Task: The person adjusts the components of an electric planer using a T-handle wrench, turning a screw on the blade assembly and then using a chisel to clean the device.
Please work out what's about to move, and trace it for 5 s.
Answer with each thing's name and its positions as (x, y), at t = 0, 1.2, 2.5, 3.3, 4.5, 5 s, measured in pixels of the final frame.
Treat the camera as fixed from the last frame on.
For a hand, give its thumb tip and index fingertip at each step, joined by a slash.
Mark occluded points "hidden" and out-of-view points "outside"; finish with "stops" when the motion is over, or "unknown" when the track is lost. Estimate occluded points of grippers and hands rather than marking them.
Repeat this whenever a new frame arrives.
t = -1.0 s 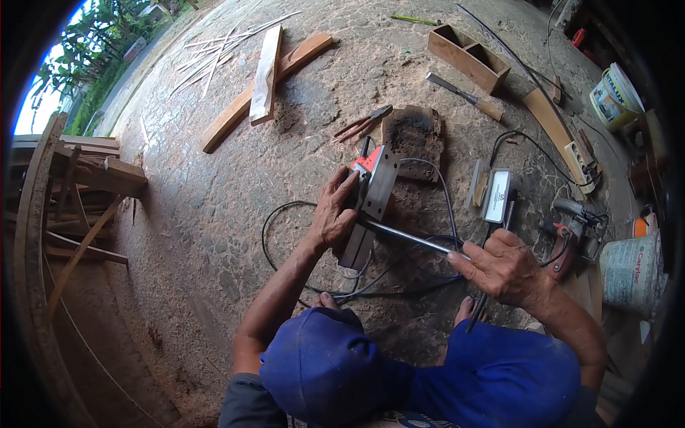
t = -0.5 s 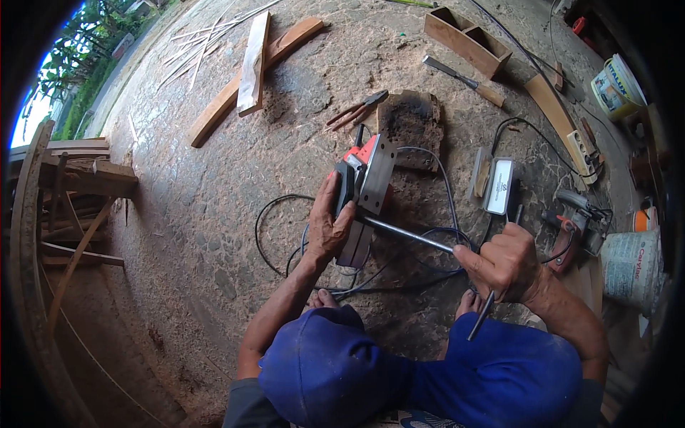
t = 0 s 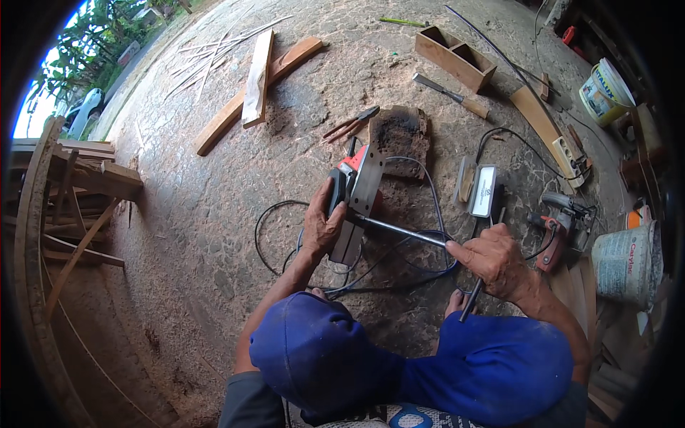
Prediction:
metal T-handle wrench: (439, 243) (437, 229) (442, 252) (442, 245) (525, 162) (529, 167)
right hand: (471, 262)/(455, 246) (463, 244)/(450, 236) (464, 266)/(452, 255) (457, 251)/(452, 242) (510, 170)/(513, 163) (628, 208)/(627, 167)

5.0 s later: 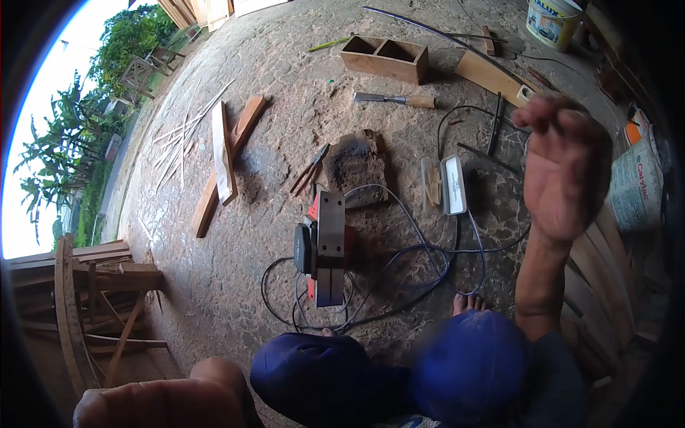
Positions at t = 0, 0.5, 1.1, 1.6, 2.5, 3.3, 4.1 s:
translucent plastic glasses case: (446, 184) (446, 184) (446, 184) (442, 186) (452, 179) (391, 169) (409, 57)
metal-framed eyeglasses: hidden (526, 378) (466, 175) (452, 182) hidden hidden hidden

